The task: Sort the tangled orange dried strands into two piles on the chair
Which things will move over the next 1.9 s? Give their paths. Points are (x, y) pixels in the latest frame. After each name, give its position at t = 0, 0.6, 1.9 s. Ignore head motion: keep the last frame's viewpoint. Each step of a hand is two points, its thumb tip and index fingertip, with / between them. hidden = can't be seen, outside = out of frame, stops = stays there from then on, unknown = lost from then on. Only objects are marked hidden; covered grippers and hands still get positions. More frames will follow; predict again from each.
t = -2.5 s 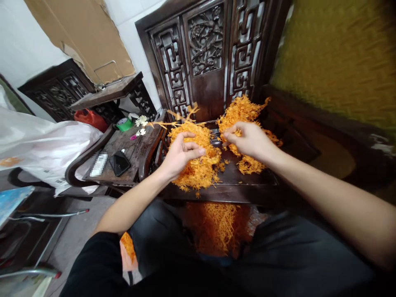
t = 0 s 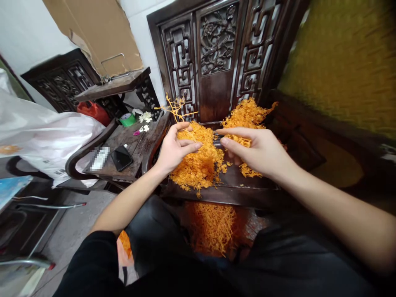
branched orange dried sprig: (177, 112) (201, 131) (185, 116)
left hand: (203, 145)/(190, 125) (214, 162)/(204, 134) (203, 141)/(182, 121)
right hand: (220, 141)/(216, 134) (212, 147)/(211, 149) (201, 155)/(203, 157)

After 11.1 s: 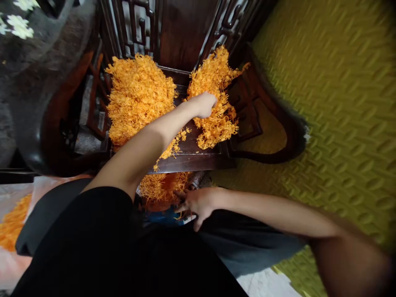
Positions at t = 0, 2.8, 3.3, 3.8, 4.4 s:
bushy orange dried sprig: hidden outside (226, 126) (220, 139) (213, 125)
left hand: (206, 113)/(213, 109) outside (173, 93)/(196, 81) (228, 157)/(210, 113) (210, 109)/(192, 145)

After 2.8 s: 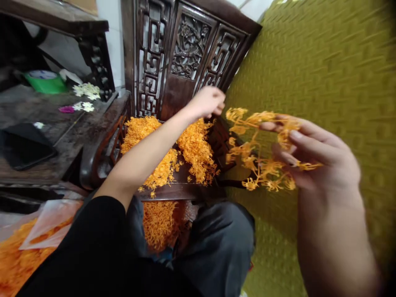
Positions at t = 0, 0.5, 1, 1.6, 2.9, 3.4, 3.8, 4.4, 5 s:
bushy orange dried sprig: (260, 150) (194, 155) (189, 161) (184, 153) (126, 179) (117, 175) (111, 173) (111, 163) (124, 166)
left hand: (225, 106)/(227, 103) (165, 139)/(177, 134) (192, 169)/(186, 149) (183, 146)/(176, 165) (146, 142)/(136, 160) (106, 130)/(114, 148) (92, 118)/(94, 144) (91, 110)/(111, 124) (99, 113)/(120, 131)

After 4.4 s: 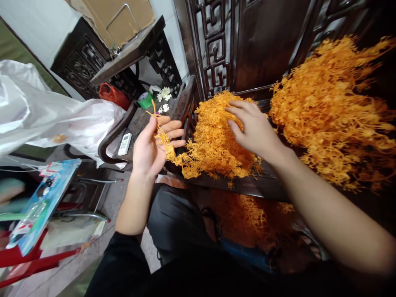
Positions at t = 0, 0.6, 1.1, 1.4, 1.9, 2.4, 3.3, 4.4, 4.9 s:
bushy orange dried sprig: (175, 155) (180, 160) (191, 149) (199, 152) (201, 160) (190, 163) (198, 152) (185, 183) (188, 176)
left hand: (154, 113)/(168, 120) (149, 116)/(171, 127) (173, 123)/(183, 125) (194, 136)/(192, 126) (192, 137)/(189, 127) (200, 142)/(193, 140) (202, 137)/(187, 120) (176, 123)/(166, 146) (169, 110)/(173, 132)
right hand: (231, 125)/(222, 108) (212, 133)/(195, 131) (196, 139)/(189, 135) (198, 135)/(195, 126) (198, 142)/(195, 134) (202, 141)/(198, 144) (193, 143)/(200, 155) (264, 88)/(262, 101) (196, 153)/(194, 142)

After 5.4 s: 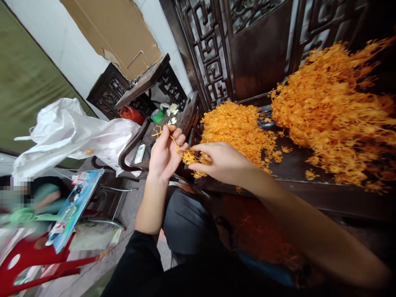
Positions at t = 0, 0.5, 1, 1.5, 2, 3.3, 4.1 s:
bushy orange dried sprig: (189, 156) (190, 156) (190, 172) (178, 171) (185, 159) (190, 149) (205, 167)
left hand: (169, 120)/(177, 131) (194, 157)/(191, 150) (190, 149)/(196, 142) (191, 139)/(190, 143) (173, 127)/(170, 140) (192, 129)/(177, 138) (220, 150)/(211, 158)
right hand: (188, 166)/(189, 156) (198, 155)/(201, 163) (206, 141)/(204, 149) (207, 150)/(213, 152) (234, 111)/(224, 108) (244, 110)/(239, 129) (228, 117)/(229, 129)

